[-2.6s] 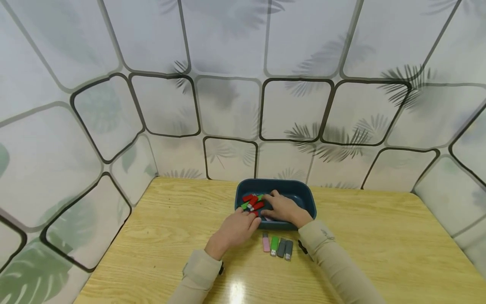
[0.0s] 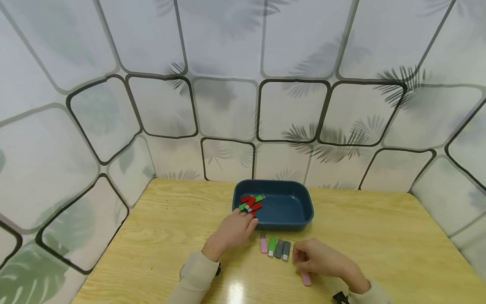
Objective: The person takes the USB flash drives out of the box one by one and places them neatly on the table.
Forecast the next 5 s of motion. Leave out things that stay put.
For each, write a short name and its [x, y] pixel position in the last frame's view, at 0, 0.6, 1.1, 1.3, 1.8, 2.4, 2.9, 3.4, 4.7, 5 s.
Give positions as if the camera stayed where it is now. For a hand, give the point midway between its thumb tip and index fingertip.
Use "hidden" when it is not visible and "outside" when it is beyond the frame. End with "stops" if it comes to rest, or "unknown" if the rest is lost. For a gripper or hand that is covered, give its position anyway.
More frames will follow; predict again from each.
pink USB flash drive: [306, 278] [308, 276] [300, 265] [296, 257] [292, 251] stops
gray USB flash drive: hidden hidden hidden hidden hidden hidden [308, 248] [301, 248] [296, 249] [296, 249]
right hand: [294, 267] [292, 260] [285, 246] [286, 242] [291, 252] [288, 248] [303, 253] [295, 254] [293, 222] [272, 205]

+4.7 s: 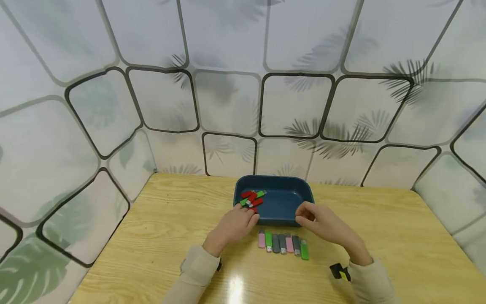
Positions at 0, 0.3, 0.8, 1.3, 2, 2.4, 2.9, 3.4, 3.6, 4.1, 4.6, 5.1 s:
red USB flash drive: [252, 198] [252, 198] [252, 198] [253, 199] [256, 201] [258, 201] [265, 195] [278, 195] [285, 192] [293, 194] [298, 196] [300, 199]
right hand: [294, 219] [274, 201] [257, 198] [254, 202] [255, 206] [255, 204] [261, 199] [273, 198] [280, 194] [288, 196] [293, 199] [295, 199]

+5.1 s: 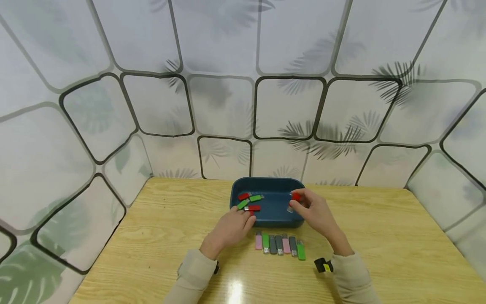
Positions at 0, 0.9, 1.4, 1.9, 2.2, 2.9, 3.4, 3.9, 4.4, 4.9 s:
red USB flash drive: [295, 199] [312, 243] [312, 250] [307, 246] stops
left hand: [252, 222] [252, 222] [252, 221] [252, 221] [252, 221] [252, 221] [253, 219] [251, 214] [244, 202] [243, 204]
right hand: [290, 199] [305, 242] [305, 249] [301, 243] [300, 243] [302, 242] [292, 216] [265, 192] [247, 192] [238, 196]

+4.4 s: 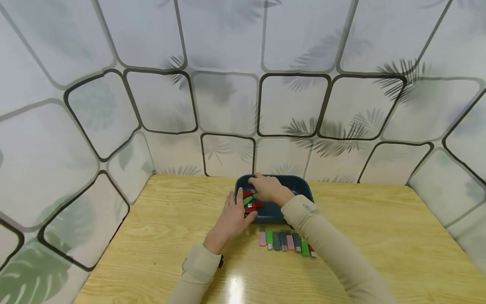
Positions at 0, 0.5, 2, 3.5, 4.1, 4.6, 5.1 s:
green USB flash drive: [248, 200] [248, 200] [247, 198] [273, 206] [251, 224] [248, 242] [247, 242]
right hand: [250, 189] [242, 194] [245, 198] [266, 209] [246, 225] [245, 235] [244, 240]

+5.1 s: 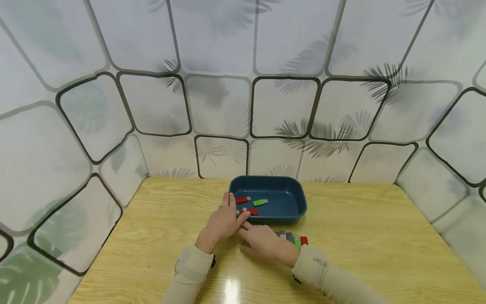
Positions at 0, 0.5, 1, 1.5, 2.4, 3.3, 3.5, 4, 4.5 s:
right hand: [238, 241] [237, 238] [235, 244] [240, 245] [245, 243] [247, 242] [252, 224] [255, 199] [250, 203]

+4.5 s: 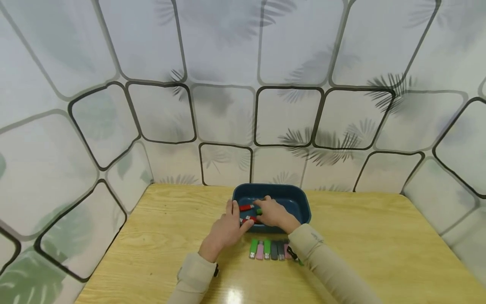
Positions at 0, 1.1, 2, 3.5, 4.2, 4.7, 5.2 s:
green USB flash drive: [259, 212] [260, 214] [272, 215] [284, 233] [252, 271] [251, 275] hidden
right hand: [253, 210] [259, 217] [268, 216] [278, 236] [247, 278] [245, 279] [246, 271]

